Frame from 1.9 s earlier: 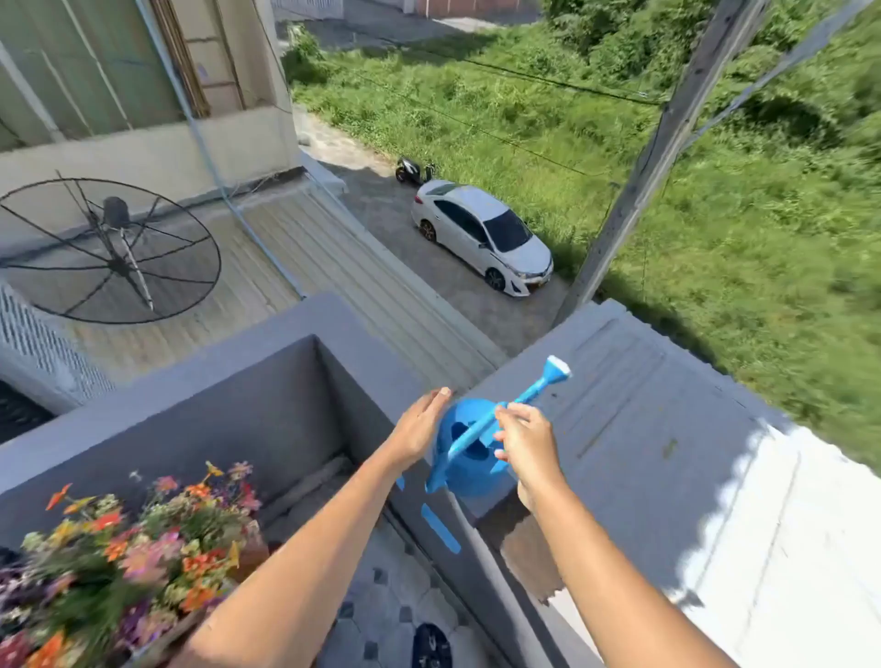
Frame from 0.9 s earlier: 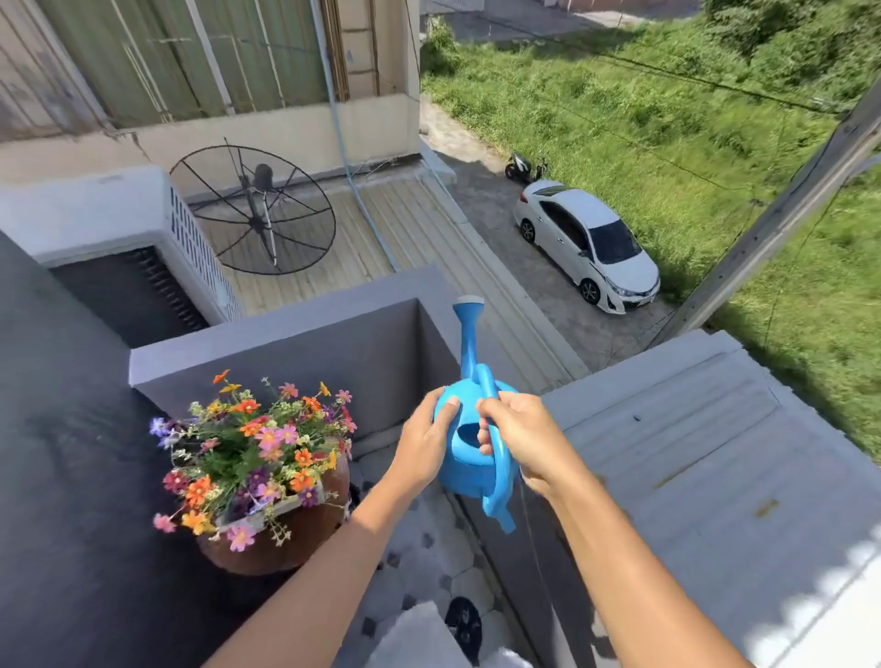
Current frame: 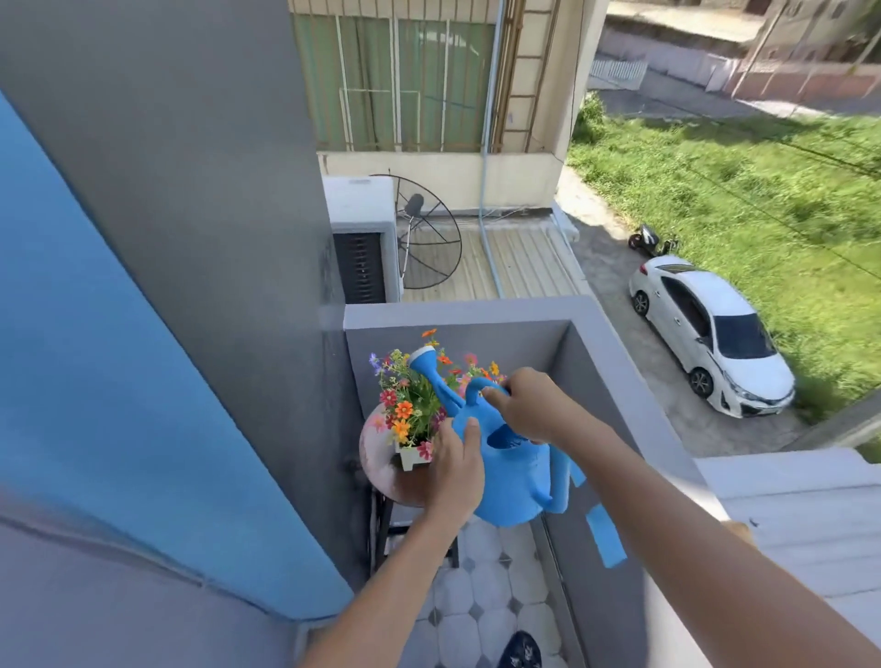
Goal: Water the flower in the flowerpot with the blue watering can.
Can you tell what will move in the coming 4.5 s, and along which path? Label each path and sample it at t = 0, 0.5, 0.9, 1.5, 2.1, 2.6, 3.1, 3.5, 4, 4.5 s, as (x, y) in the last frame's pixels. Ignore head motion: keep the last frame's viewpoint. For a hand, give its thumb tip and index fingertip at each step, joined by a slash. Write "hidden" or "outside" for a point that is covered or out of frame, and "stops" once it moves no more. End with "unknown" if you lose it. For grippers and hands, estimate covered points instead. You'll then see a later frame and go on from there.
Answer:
blue watering can: (507, 466) (514, 462) (547, 465) (583, 487) (525, 497) (546, 531) (590, 551) (609, 553) (590, 525) (532, 525)
left hand: (472, 419)/(469, 420) (482, 406)/(482, 421) (519, 405)/(514, 420) (552, 421)/(537, 422) (489, 439)/(482, 460) (502, 470)/(498, 488) (549, 484)/(544, 499) (569, 483)/(563, 497) (551, 458)/(546, 472) (491, 465)/(487, 478)
right hand: (493, 388)/(520, 405) (497, 370)/(523, 394) (537, 373)/(564, 398) (556, 386)/(572, 408) (503, 403)/(535, 422) (516, 429)/(551, 452) (570, 448)/(587, 479) (584, 447)/(600, 476) (570, 425)/(599, 450) (508, 427)/(535, 455)

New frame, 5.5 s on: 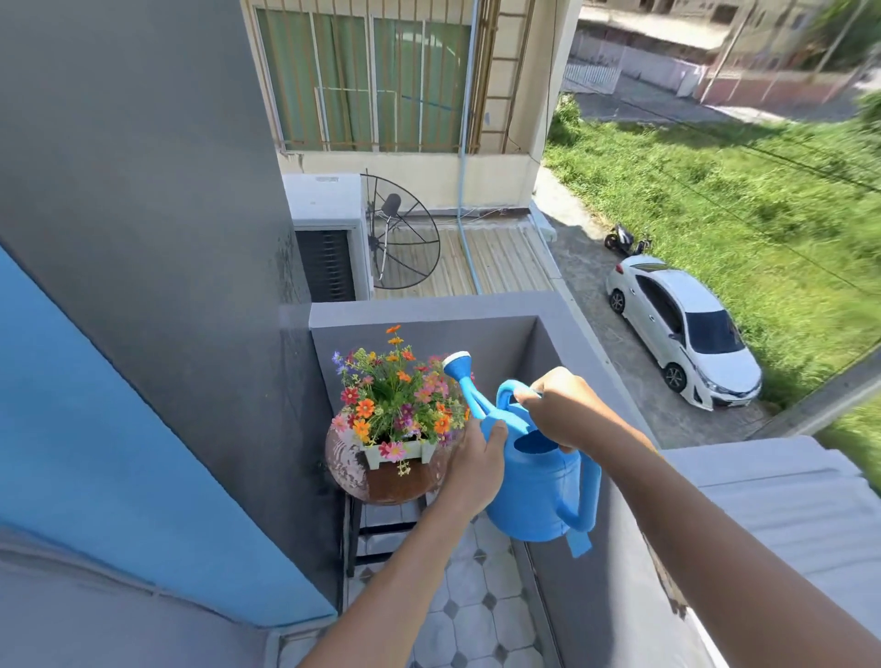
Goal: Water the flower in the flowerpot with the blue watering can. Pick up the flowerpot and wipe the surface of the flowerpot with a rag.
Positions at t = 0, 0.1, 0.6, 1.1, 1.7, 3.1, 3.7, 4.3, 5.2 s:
blue watering can: (533, 479) (536, 479) (486, 448) (507, 442) (630, 434) (652, 437) stops
brown rag: (670, 585) (670, 585) (670, 585) (670, 585) hidden (736, 499) (725, 509) (555, 456) (524, 374)
left hand: (502, 418)/(499, 425) (505, 415)/(501, 421) (458, 393)/(458, 400) (501, 395)/(498, 387) (634, 392)/(632, 401) (722, 476)/(709, 485) (677, 509)/(684, 523) (484, 454)/(494, 468) (407, 446)/(417, 431)
right hand: (524, 393)/(542, 415) (528, 388)/(544, 412) (477, 363)/(499, 393) (532, 390)/(528, 399) (671, 386)/(655, 389) (716, 528)/(709, 510) (662, 563)/(695, 528) (543, 477)/(533, 476) (500, 413)/(499, 403)

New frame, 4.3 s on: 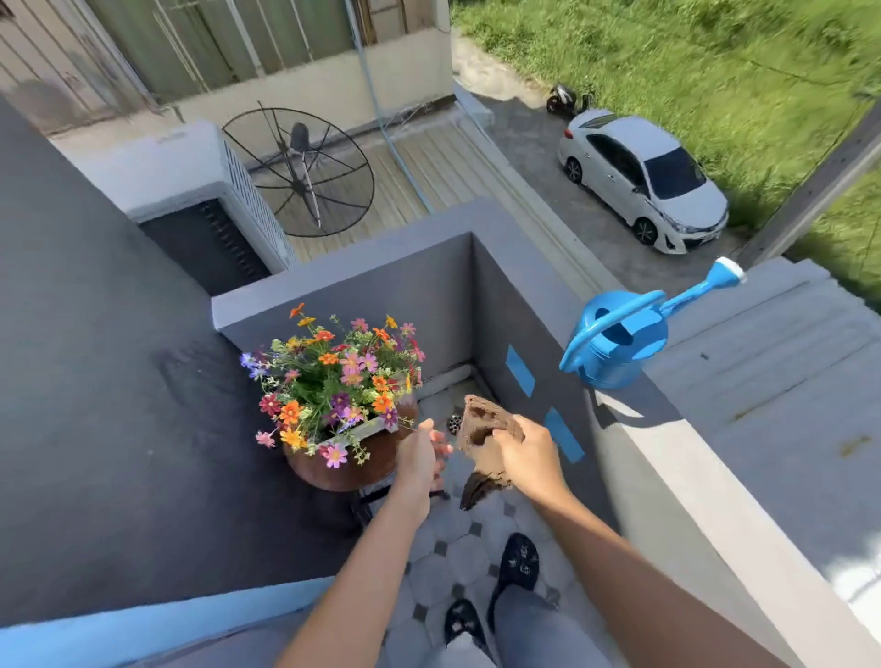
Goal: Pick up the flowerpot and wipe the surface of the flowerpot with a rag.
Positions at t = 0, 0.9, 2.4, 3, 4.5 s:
white flowerpot with colorful flowers: (339, 391) (326, 382) (154, 242) (142, 230) (177, 231)
brown rag: (485, 443) (445, 368) (149, 339) (81, 315) (190, 237)
left hand: (432, 426)/(446, 439) (356, 434)/(360, 416) (163, 319)/(173, 327) (167, 318)/(181, 311) (196, 312)/(205, 319)
right hand: (501, 433)/(490, 434) (440, 372)/(438, 359) (226, 333)/(222, 319) (210, 304)/(197, 280) (272, 246)/(260, 243)

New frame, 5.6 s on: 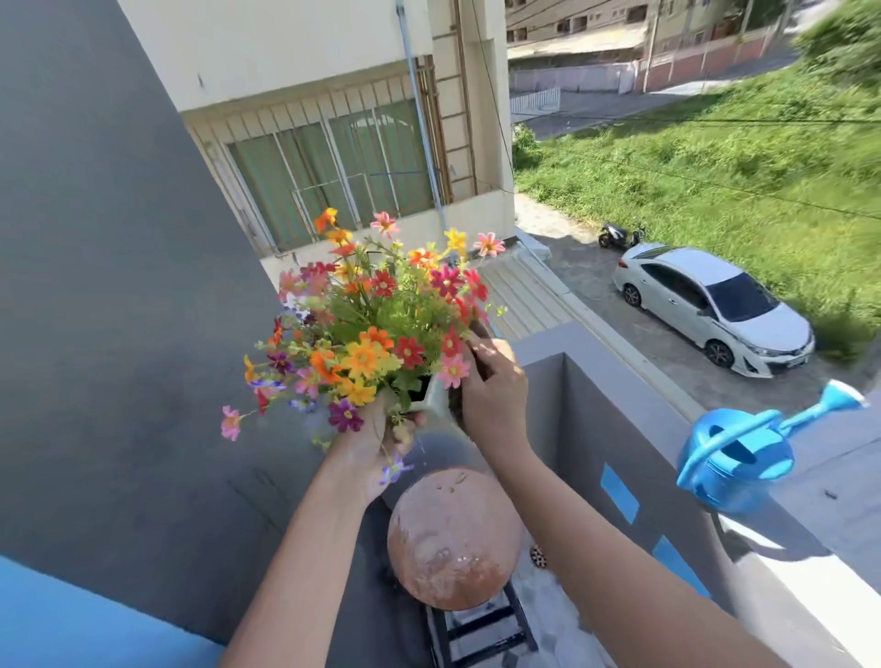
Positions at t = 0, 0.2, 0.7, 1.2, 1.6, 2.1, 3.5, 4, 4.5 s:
white flowerpot with colorful flowers: (374, 342) (392, 350) (431, 365) (452, 372) (447, 342) (397, 352) (374, 348) (363, 337) (389, 342)
brown rag: (468, 351) (495, 370) (557, 376) (553, 407) (498, 422) (458, 446) (485, 366) (443, 401) (496, 330)
right hand: (460, 347)/(449, 341) (489, 352)/(506, 348) (504, 316)/(509, 334) (513, 367)/(528, 376) (499, 383)/(509, 381) (459, 392)/(463, 406) (486, 364)/(480, 361) (446, 441)/(423, 411) (488, 328)/(491, 310)

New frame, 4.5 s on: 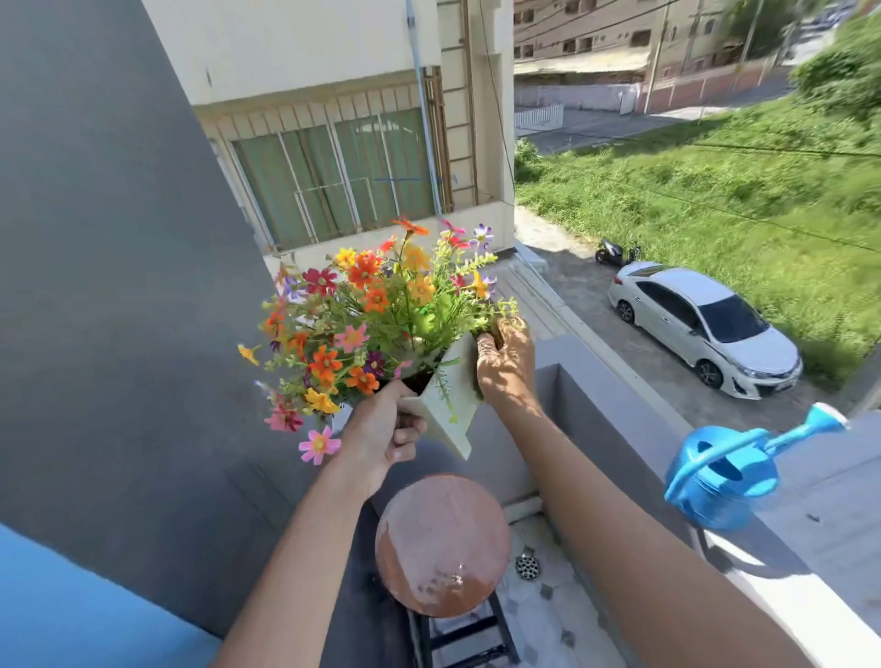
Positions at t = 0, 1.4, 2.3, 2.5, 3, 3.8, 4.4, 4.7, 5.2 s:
white flowerpot with colorful flowers: (392, 344) (421, 343) (411, 337) (404, 339) (404, 345) (381, 342) (392, 357) (377, 377) (362, 392)
brown rag: (496, 337) (525, 393) (478, 431) (450, 446) (490, 375) (465, 361) (455, 395) (448, 394) (417, 512)
left hand: (413, 398)/(415, 411) (382, 388)/(406, 377) (442, 383)/(456, 420) (425, 389)/(432, 399) (408, 428)/(422, 427) (405, 425)/(413, 420) (414, 421)/(427, 414) (399, 437)/(411, 429) (375, 447)/(385, 438)
right hand: (488, 335)/(492, 318) (565, 382)/(541, 351) (480, 399)/(462, 385) (464, 394)/(450, 401) (498, 336)/(484, 339) (463, 367)/(454, 346) (459, 398)/(448, 388) (450, 400)/(443, 400) (423, 519)/(411, 507)

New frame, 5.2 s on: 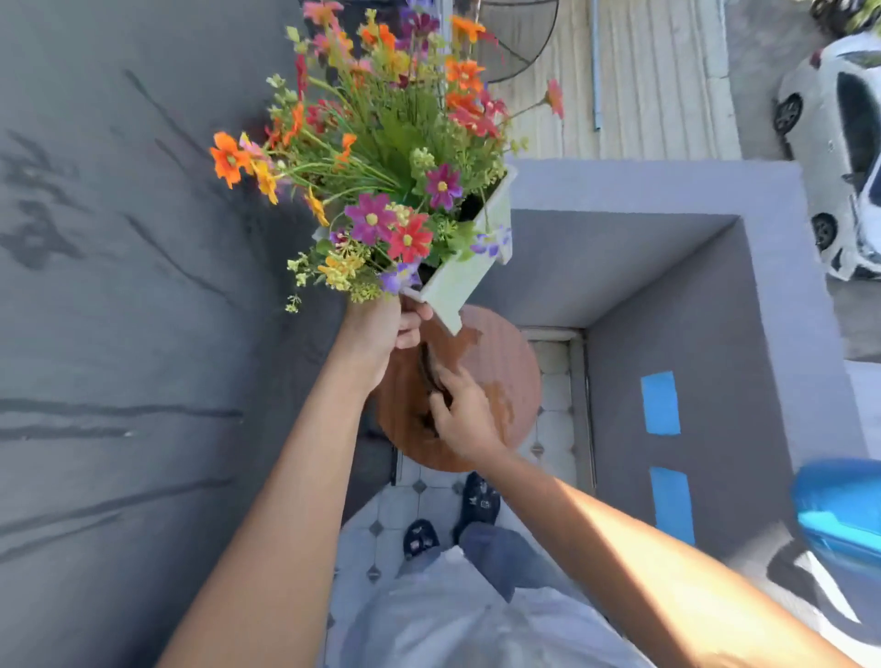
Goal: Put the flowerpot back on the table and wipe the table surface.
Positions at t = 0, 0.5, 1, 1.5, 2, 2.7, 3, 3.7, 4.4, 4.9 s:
white flowerpot with colorful flowers: (392, 186) (390, 172) (387, 179) (388, 175) (394, 165) (396, 174) (393, 185) (398, 240) (409, 267) (401, 244)
brown rag: (434, 379) (412, 402) (493, 335) (417, 357) (400, 397) (390, 362) (465, 319) (503, 350) (523, 373) (468, 428)
left hand: (393, 296)/(414, 296) (392, 264)/(414, 259) (388, 263)/(403, 262) (389, 246)/(403, 246) (392, 239)/(404, 240) (394, 243)/(412, 242) (389, 260)/(410, 257) (400, 313)/(417, 314) (408, 359)/(429, 359) (409, 329)/(428, 327)
right hand: (439, 394)/(429, 366) (426, 430)/(399, 400) (495, 365)/(479, 343) (429, 371)/(411, 355) (409, 426)/(391, 405) (397, 390)/(378, 368) (470, 339)/(452, 315) (508, 374)/(497, 349) (529, 397)/(520, 370) (479, 455)/(459, 430)

